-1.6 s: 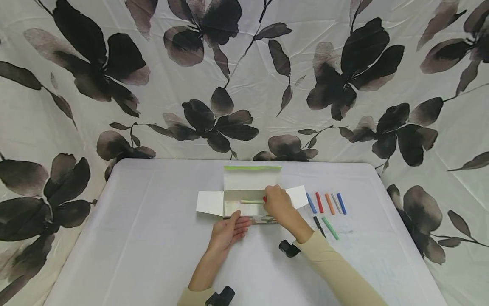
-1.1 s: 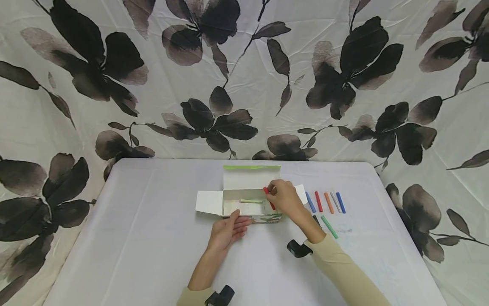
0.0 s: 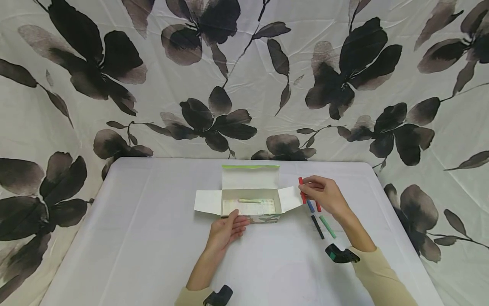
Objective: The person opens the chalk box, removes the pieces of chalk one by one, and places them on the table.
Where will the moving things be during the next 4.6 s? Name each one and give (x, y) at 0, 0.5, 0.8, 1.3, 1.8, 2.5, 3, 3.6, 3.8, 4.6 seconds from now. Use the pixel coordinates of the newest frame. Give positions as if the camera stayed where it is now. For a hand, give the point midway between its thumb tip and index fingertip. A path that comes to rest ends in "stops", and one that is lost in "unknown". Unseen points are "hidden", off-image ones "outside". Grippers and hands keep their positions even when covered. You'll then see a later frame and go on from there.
red chalk stick: (303, 190) (322, 197) (330, 205) (336, 220) (336, 228) stops
right hand: (293, 184) (313, 190) (320, 198) (324, 213) (325, 221) (326, 204) (319, 191) (292, 180) (282, 179) (253, 194)

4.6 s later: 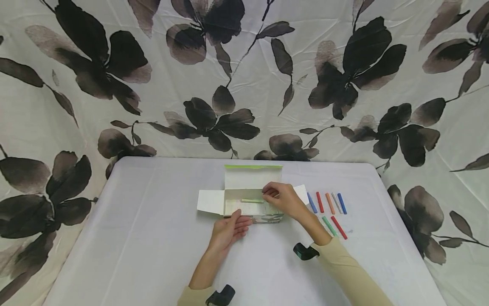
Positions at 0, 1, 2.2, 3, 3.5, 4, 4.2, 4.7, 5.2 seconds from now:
pale yellow-green chalk stick: (252, 201) (252, 201) hidden (265, 196) (280, 192) (298, 189) (306, 190) (324, 198) (338, 212)
right hand: (255, 194) (246, 202) (248, 203) (259, 198) (272, 192) (291, 190) (299, 191) (317, 199) (330, 212)

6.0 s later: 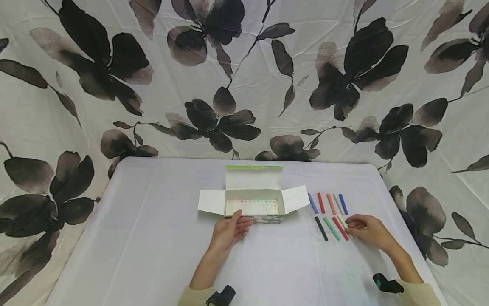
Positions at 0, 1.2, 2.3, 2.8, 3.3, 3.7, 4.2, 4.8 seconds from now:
right hand: (337, 225) (331, 199) (273, 185) (247, 199) (240, 209) stops

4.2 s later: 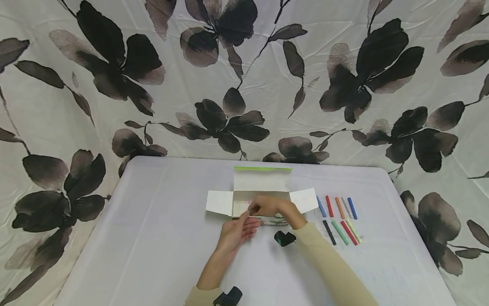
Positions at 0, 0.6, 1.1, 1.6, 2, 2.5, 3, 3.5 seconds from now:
pale gray chalk stick: hidden hidden (261, 204) (281, 195) (302, 192) (325, 193) (346, 207) (357, 223)
right hand: (244, 216) (245, 212) (258, 204) (275, 195) (295, 191) (319, 193) (338, 205) (350, 221)

